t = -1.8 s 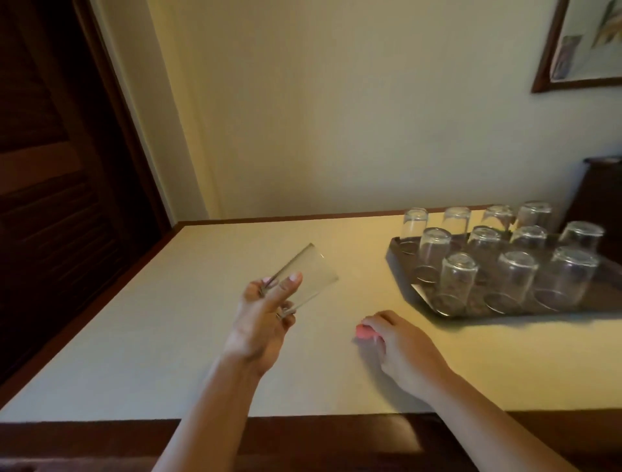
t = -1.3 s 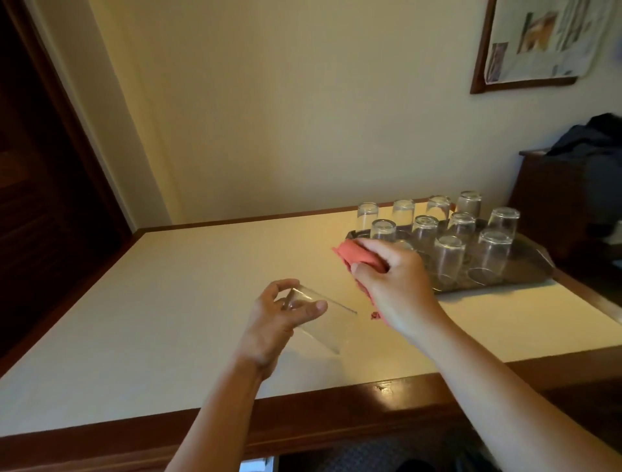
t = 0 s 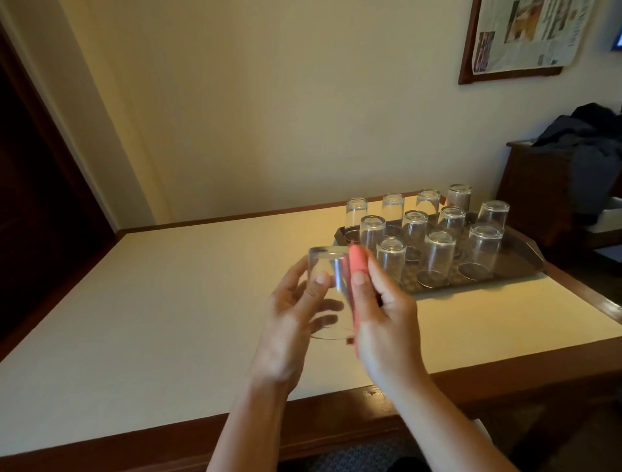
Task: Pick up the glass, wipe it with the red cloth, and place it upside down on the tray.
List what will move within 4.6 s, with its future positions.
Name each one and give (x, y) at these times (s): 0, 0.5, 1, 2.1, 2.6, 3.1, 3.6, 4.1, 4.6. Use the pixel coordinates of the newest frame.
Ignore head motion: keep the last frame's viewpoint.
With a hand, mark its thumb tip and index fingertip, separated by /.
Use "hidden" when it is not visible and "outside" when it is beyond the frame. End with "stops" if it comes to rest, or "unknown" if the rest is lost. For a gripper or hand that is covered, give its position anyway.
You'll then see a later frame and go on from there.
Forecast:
clear drinking glass: (330, 292) (308, 285) (333, 294) (339, 292) (322, 287) (319, 294) (334, 299) (320, 298) (347, 306)
red cloth: (358, 268) (338, 295) (356, 274) (364, 270) (348, 284) (347, 285) (361, 269) (347, 309) (374, 283)
left hand: (329, 273)/(331, 257) (311, 262)/(319, 255) (323, 272)/(332, 255) (332, 273)/(339, 255) (327, 269)/(335, 258) (319, 276)/(333, 263) (328, 281)/(339, 262) (320, 281)/(328, 271) (339, 289)/(353, 273)
right hand: (354, 274)/(355, 245) (336, 306)/(333, 270) (357, 281)/(360, 251) (362, 277)/(363, 245) (347, 288)/(345, 254) (348, 285)/(346, 257) (358, 275)/(357, 244) (344, 314)/(342, 280) (375, 287)/(375, 259)

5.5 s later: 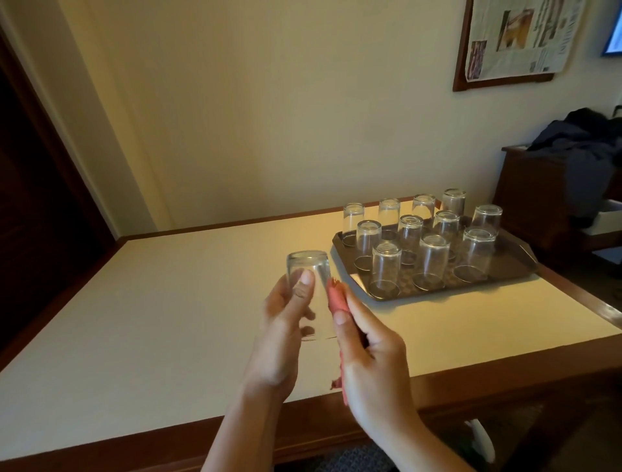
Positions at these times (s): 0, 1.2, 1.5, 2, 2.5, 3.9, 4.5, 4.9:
clear drinking glass: (312, 295) (332, 297) (324, 293) (341, 298) (328, 296) (328, 299) (329, 304) (324, 297)
red cloth: (338, 302) (357, 282) (351, 299) (368, 285) (353, 312) (351, 296) (329, 281) (334, 288)
left hand: (314, 278)/(322, 270) (320, 281)/(333, 266) (315, 279)/(326, 261) (337, 288)/(332, 267) (328, 283)/(333, 278) (326, 287)/(333, 281) (347, 321)/(327, 274) (340, 321)/(321, 275)
right hand: (337, 312)/(334, 277) (358, 289)/(356, 259) (351, 304)/(349, 272) (369, 292)/(368, 263) (353, 321)/(349, 286) (351, 300)/(348, 273) (342, 282)/(322, 266) (354, 295)/(328, 279)

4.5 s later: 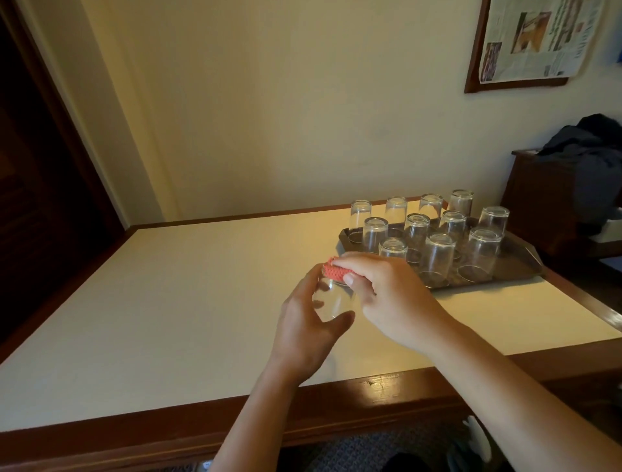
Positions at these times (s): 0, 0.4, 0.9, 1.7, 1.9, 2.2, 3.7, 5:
clear drinking glass: (335, 295) (331, 289) (333, 297) (341, 299) (331, 295) (328, 295) (335, 298) (401, 297)
red cloth: (337, 272) (341, 280) (326, 277) (351, 275) (338, 288) (335, 289) (345, 289) (443, 324)
left hand: (352, 313)/(335, 267) (346, 312)/(329, 267) (351, 314)/(334, 267) (356, 320)/(346, 275) (348, 315)/(335, 274) (344, 315)/(334, 273) (352, 317)/(341, 272) (419, 306)/(407, 275)
right hand: (349, 273)/(331, 258) (361, 287)/(336, 270) (352, 289)/(325, 275) (375, 280)/(349, 271) (364, 294)/(337, 287) (359, 296)/(332, 290) (369, 296)/(342, 289) (434, 339)/(441, 306)

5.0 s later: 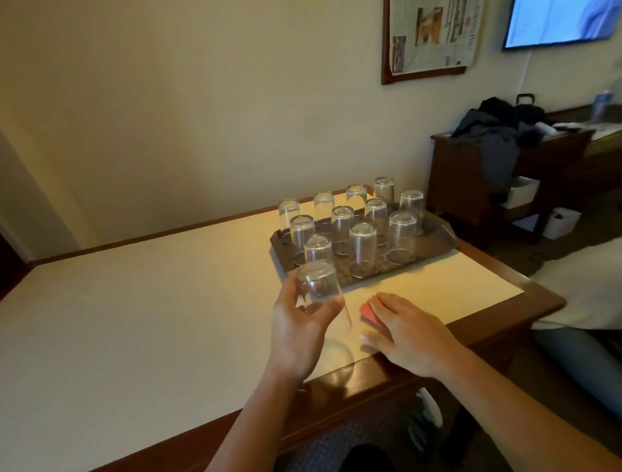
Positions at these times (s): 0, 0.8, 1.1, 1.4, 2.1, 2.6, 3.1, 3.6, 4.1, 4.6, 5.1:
clear drinking glass: (324, 296) (449, 221) (441, 212) (437, 219) (442, 226) (442, 226) (439, 227) (430, 236) (385, 270) (320, 278) (292, 258)
red cloth: (370, 313) (487, 266) (487, 264) (486, 264) (486, 267) (470, 256) (459, 240) (450, 248) (409, 284) (347, 292) (316, 272)
dark tray of upturned glasses: (360, 248) (360, 248) (360, 248) (360, 248) (360, 248) (360, 248) (364, 247) (353, 257) (302, 293) (240, 300) (222, 280)
left hand: (339, 302)/(325, 273) (470, 220)/(430, 203) (460, 214)/(421, 198) (455, 222)/(418, 204) (445, 273)/(422, 252) (295, 283)/(295, 289) (299, 277)/(296, 289) (281, 289)/(276, 300) (203, 337)/(203, 345) (128, 351)/(134, 361) (120, 323)/(125, 335)
right hand: (363, 331)/(368, 295) (473, 281)/(481, 263) (473, 279)/(478, 259) (472, 279)/(484, 251) (471, 280)/(482, 258) (471, 249)/(476, 256) (457, 239)/(463, 241) (450, 248)/(456, 250) (412, 281)/(415, 286) (347, 288)/(350, 292) (318, 267)/(322, 272)

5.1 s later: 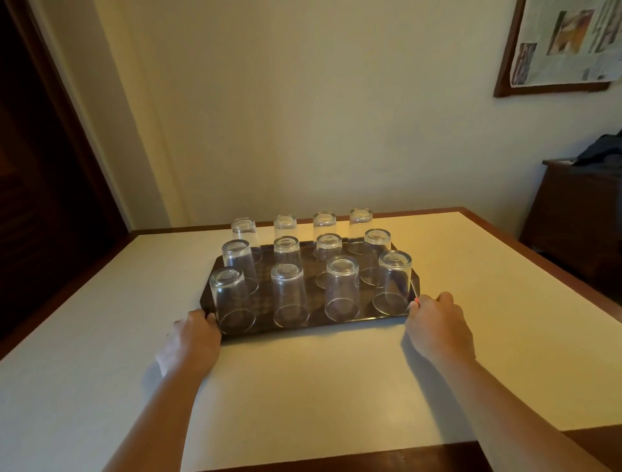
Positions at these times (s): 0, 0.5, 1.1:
clear drinking glass: (393, 282) (373, 257) (366, 246)
red cloth: (415, 303) (393, 276) (386, 263)
dark tray of upturned glasses: (309, 289) (303, 263) (303, 252)
left hand: (206, 311)/(207, 324) (214, 280)/(212, 293) (221, 266)/(219, 278)
right hand: (420, 298)/(420, 303) (396, 273)/(398, 276) (387, 259)/(392, 263)

